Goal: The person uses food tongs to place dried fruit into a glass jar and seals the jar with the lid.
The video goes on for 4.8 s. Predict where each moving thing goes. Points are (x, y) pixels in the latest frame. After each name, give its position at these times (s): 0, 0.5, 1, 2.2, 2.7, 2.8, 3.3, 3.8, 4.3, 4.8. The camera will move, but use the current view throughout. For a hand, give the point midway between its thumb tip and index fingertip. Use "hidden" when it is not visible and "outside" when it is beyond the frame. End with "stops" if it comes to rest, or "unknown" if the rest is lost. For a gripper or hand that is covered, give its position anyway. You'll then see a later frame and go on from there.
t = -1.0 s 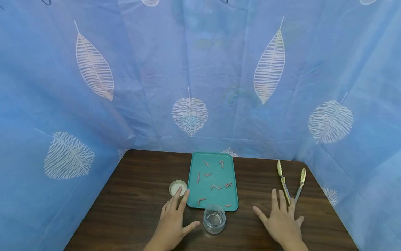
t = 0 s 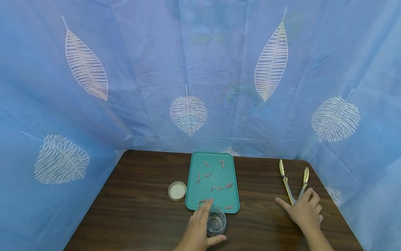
yellow-tipped metal tongs: (294, 188) (295, 186) (295, 185) hidden hidden hidden (291, 188) (286, 190) (265, 194) (255, 196)

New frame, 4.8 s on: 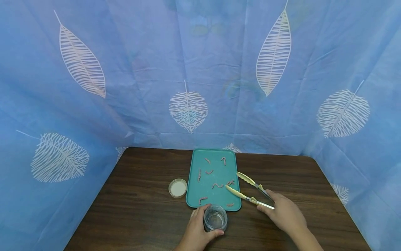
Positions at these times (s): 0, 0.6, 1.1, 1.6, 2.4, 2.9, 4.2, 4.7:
yellow-tipped metal tongs: (257, 195) (252, 192) (252, 193) (254, 196) (251, 208) (249, 219) (249, 224) (251, 220)
curled dried fruit strip: (231, 183) (231, 183) (232, 183) (234, 184) (226, 193) (222, 204) (215, 216) (215, 216)
right hand: (266, 198) (263, 197) (264, 199) (265, 202) (262, 216) (260, 226) (260, 230) (261, 226)

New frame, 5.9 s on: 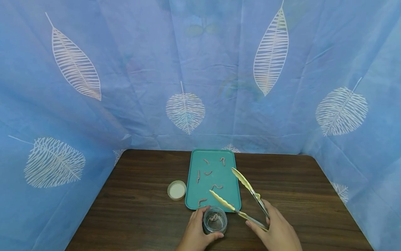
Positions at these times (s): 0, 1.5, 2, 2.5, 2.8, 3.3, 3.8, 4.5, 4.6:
yellow-tipped metal tongs: (249, 206) (240, 200) (240, 200) (240, 203) (240, 203) (242, 204) (245, 209) (249, 221) (250, 224)
wavy dried fruit strip: (217, 187) (217, 187) (217, 187) (215, 186) (215, 186) (216, 186) (217, 188) (215, 198) (215, 199)
right hand: (259, 210) (250, 206) (250, 207) (249, 209) (250, 210) (252, 211) (255, 216) (258, 229) (259, 231)

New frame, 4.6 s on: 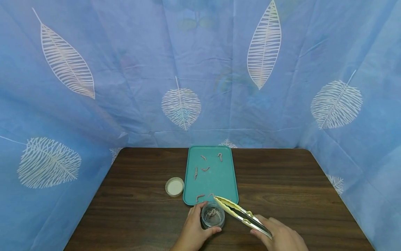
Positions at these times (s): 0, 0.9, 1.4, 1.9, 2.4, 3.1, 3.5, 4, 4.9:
yellow-tipped metal tongs: (247, 218) (248, 226) (249, 217) (250, 203) (240, 198) (232, 193) (228, 196) (227, 198) (232, 199)
wavy dried fruit strip: (212, 195) (213, 212) hidden hidden hidden hidden hidden hidden hidden
right hand: (256, 225) (258, 232) (258, 223) (259, 209) (250, 202) (243, 197) (239, 200) (238, 203) (242, 204)

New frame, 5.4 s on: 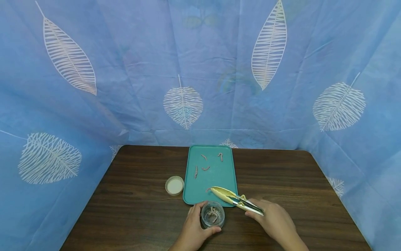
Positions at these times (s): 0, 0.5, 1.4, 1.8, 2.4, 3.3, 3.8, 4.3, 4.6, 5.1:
yellow-tipped metal tongs: (241, 202) (246, 208) (248, 220) (255, 210) (264, 200) (252, 199) (253, 203) (255, 200) (254, 199) (251, 205)
short dried fruit strip: (228, 201) (228, 201) (228, 201) (228, 201) (228, 201) (228, 201) (229, 197) (230, 191) (228, 190) (223, 196)
right hand: (251, 208) (258, 215) (259, 225) (264, 216) (276, 207) (264, 204) (265, 208) (265, 206) (266, 206) (262, 212)

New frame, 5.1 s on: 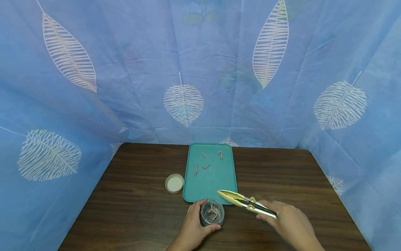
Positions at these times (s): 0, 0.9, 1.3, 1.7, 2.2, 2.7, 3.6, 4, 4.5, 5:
yellow-tipped metal tongs: (251, 204) (243, 215) (244, 209) (245, 205) (239, 195) (228, 188) (216, 183) (213, 183) (215, 183) (218, 184)
short dried fruit strip: (222, 194) (213, 208) hidden hidden hidden hidden hidden hidden hidden hidden
right hand: (262, 210) (254, 223) (255, 217) (254, 211) (247, 201) (238, 193) (225, 188) (223, 188) (226, 188) (229, 189)

